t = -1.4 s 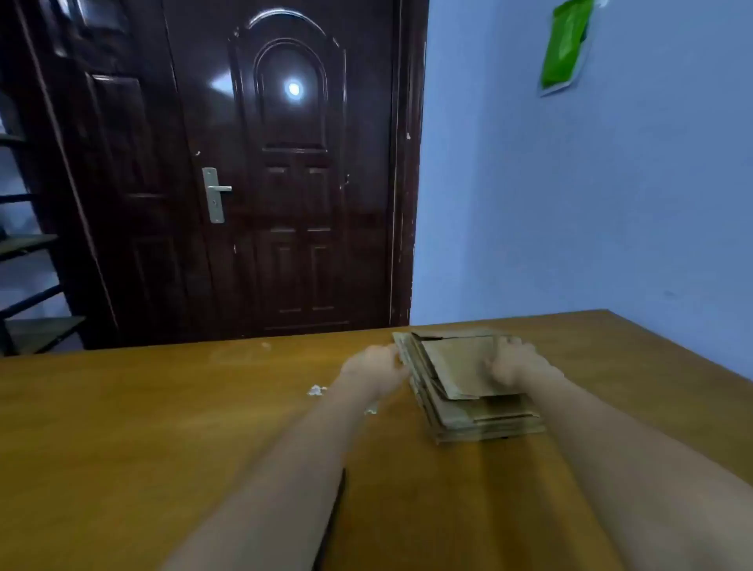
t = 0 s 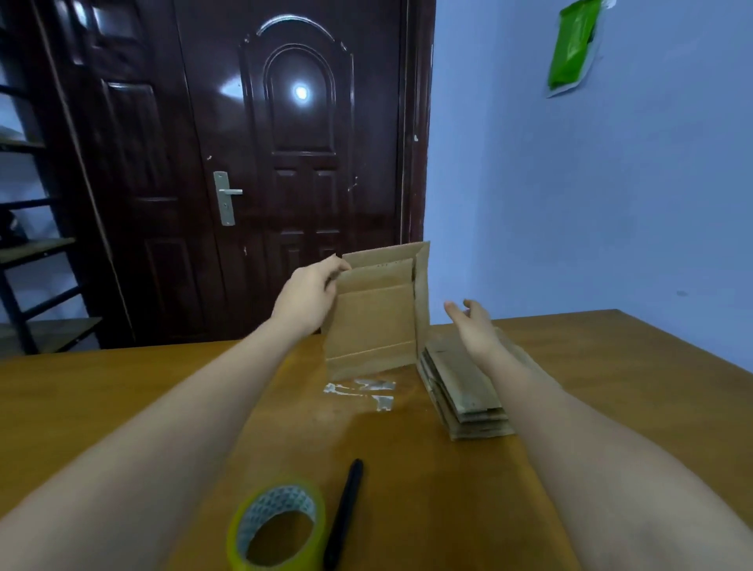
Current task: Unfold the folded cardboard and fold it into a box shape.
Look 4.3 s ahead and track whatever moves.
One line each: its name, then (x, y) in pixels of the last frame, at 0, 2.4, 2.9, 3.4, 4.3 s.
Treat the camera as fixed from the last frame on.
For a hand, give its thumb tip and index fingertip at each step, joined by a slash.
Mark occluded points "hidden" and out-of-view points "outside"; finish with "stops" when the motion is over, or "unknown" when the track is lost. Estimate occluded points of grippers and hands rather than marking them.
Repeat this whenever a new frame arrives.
small brown cardboard box: (374, 312) (329, 355) (323, 354) (317, 355) (324, 357)
right hand: (450, 298)/(467, 298) (366, 292)/(352, 294) (354, 311)/(343, 299) (345, 295)/(351, 291) (356, 302)/(358, 281)

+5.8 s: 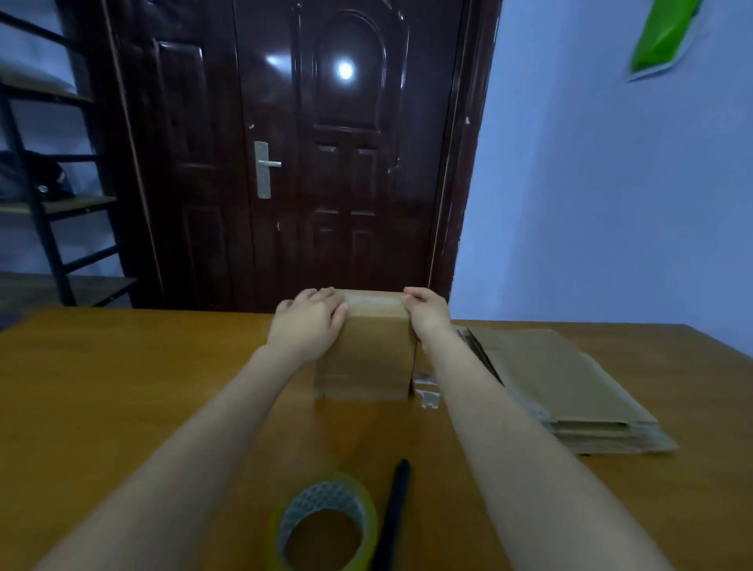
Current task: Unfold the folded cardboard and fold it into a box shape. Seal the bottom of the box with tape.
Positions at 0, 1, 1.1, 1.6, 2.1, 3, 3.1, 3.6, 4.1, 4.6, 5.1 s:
yellow roll of clear tape: (324, 530) (311, 507) (303, 492) (287, 467) (306, 442) (339, 427) (348, 425) (356, 447) (363, 410) (403, 352) (379, 447)
black pen-shaped cutter: (392, 518) (379, 489) (371, 481) (374, 507) (367, 502) stops
left hand: (345, 302)/(342, 289) (327, 475)/(353, 474) (319, 456)/(343, 457) (306, 434)/(325, 431) (309, 410)/(327, 406) (327, 408)/(344, 359) (331, 404)/(351, 352) (342, 415)/(372, 363) (339, 382)/(344, 357) (359, 336)/(381, 366) (380, 374)/(376, 373)
right hand: (409, 294)/(403, 288) (381, 455)/(371, 475) (372, 462)/(357, 460) (356, 462)/(368, 478) (332, 422)/(336, 407) (367, 378)/(353, 384) (377, 372)/(336, 389) (350, 395)/(340, 399) (353, 359)/(344, 359) (380, 361)/(360, 333) (367, 396)/(343, 347)

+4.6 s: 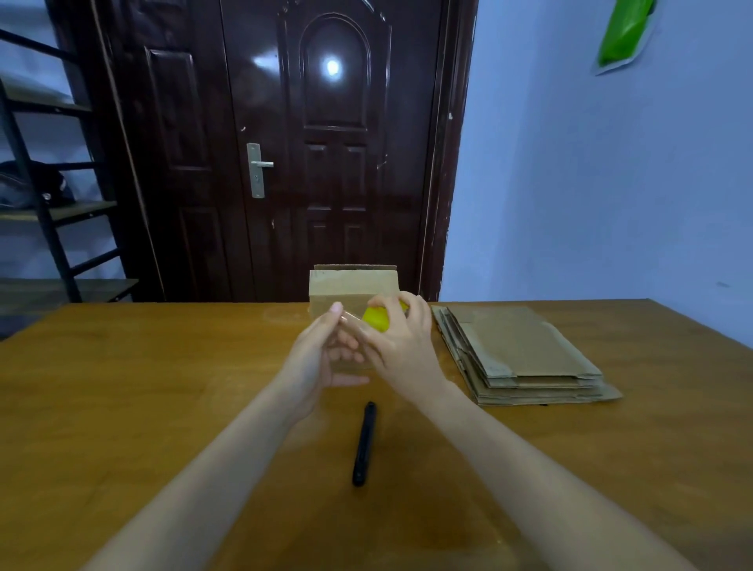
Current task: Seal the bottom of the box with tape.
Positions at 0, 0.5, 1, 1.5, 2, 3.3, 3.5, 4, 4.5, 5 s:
yellow roll of clear tape: (382, 320) (366, 400) (370, 391) (372, 378) (352, 342) (407, 238) (455, 257) (430, 254) (465, 257) (475, 278)
left hand: (343, 304)/(363, 330) (363, 337)/(361, 339) (354, 341)/(348, 322) (345, 325)/(348, 305) (308, 293)/(306, 281) (315, 231)/(312, 213) (303, 205)/(297, 187) (271, 218)/(263, 201) (284, 239)/(274, 225) (319, 246)/(316, 239)
right hand: (363, 326)/(345, 304) (354, 358)/(332, 318) (356, 347)/(354, 334) (401, 351)/(379, 349) (357, 347)/(379, 358) (387, 230)/(407, 231) (414, 232)/(450, 239) (419, 229)/(433, 241) (424, 255)/(449, 248) (440, 262)/(462, 267)

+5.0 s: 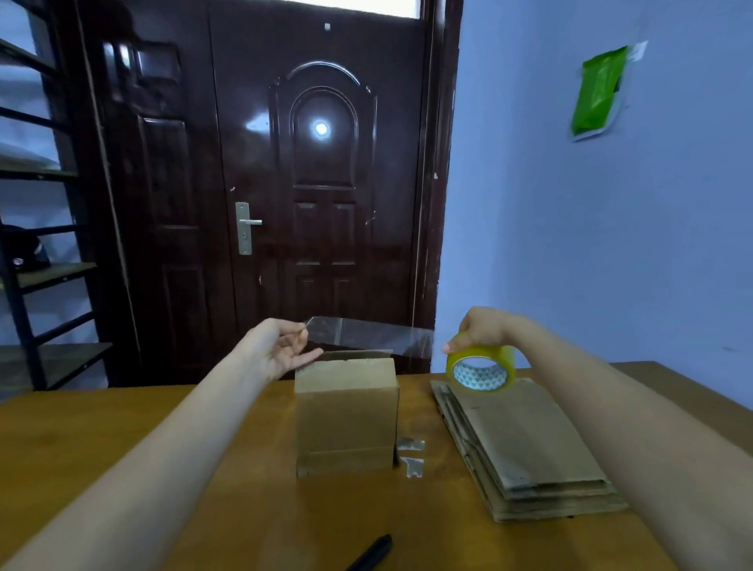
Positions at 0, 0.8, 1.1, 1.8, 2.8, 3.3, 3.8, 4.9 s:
yellow roll of clear tape: (480, 366) (466, 362) (462, 364) (465, 344) (447, 378) (449, 384) (443, 385) (428, 406)
left hand: (306, 336)/(303, 327) (315, 366)/(293, 322) (319, 368)/(306, 312) (315, 368)/(326, 309) (317, 370)/(279, 304) (316, 371)/(277, 304) (314, 372)/(276, 309) (312, 376)/(267, 317)
right hand: (441, 349)/(465, 351) (436, 338)/(456, 348) (432, 339)/(454, 350) (446, 314)/(463, 330) (419, 344)/(439, 357) (422, 349)/(431, 367) (417, 354)/(426, 370) (402, 377)/(417, 382)

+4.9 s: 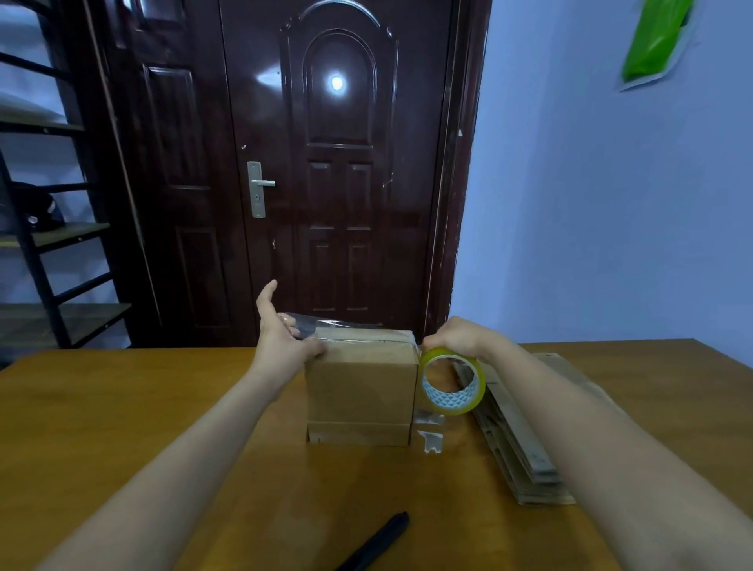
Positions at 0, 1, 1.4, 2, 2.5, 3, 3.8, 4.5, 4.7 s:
small brown cardboard box: (361, 389) (355, 389) (355, 389) (355, 389) (346, 391) (308, 402) (305, 408) (305, 413) (305, 415)
yellow roll of clear tape: (451, 380) (448, 382) (442, 388) (438, 383) (431, 386) (398, 394) (396, 399) (392, 418) (392, 418)
black pen-shaped cutter: (374, 544) (374, 544) (374, 544) (374, 544) (374, 544) (374, 544) (374, 544) (374, 544) (346, 566)
left hand: (326, 344)/(277, 280) (296, 337)/(261, 321) (297, 349)/(271, 336) (300, 371)/(303, 373) (301, 330)/(318, 353) (273, 337)/(276, 309) (350, 379)/(346, 334) stops
right hand: (422, 348)/(439, 354) (424, 344)/(442, 355) (419, 349)/(434, 362) (411, 347)/(429, 354) (402, 351)/(423, 356) (367, 356)/(394, 358) (382, 348)/(386, 372) (364, 518)/(360, 505) (349, 546)/(340, 536)

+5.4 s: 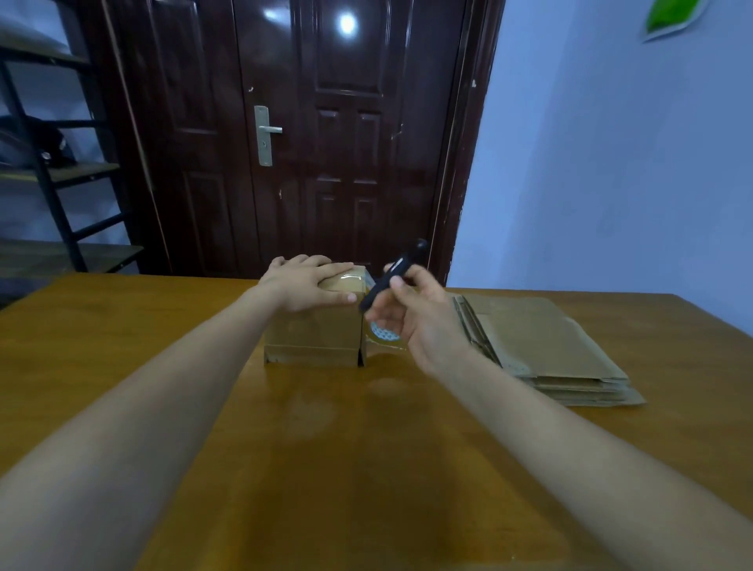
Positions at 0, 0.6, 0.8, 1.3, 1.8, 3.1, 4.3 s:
yellow roll of clear tape: (385, 327) (385, 327) (385, 327) (385, 327) (385, 327) (385, 327) (378, 312)
black pen-shaped cutter: (393, 276) (388, 285) (390, 291) (409, 276) (407, 280) (392, 320) (360, 426)
right hand: (392, 280)/(383, 271) (392, 297)/(392, 267) (393, 298)/(393, 270) (397, 290)/(396, 260) (396, 279)/(393, 280) (383, 316)/(384, 325) (368, 299)/(375, 275)

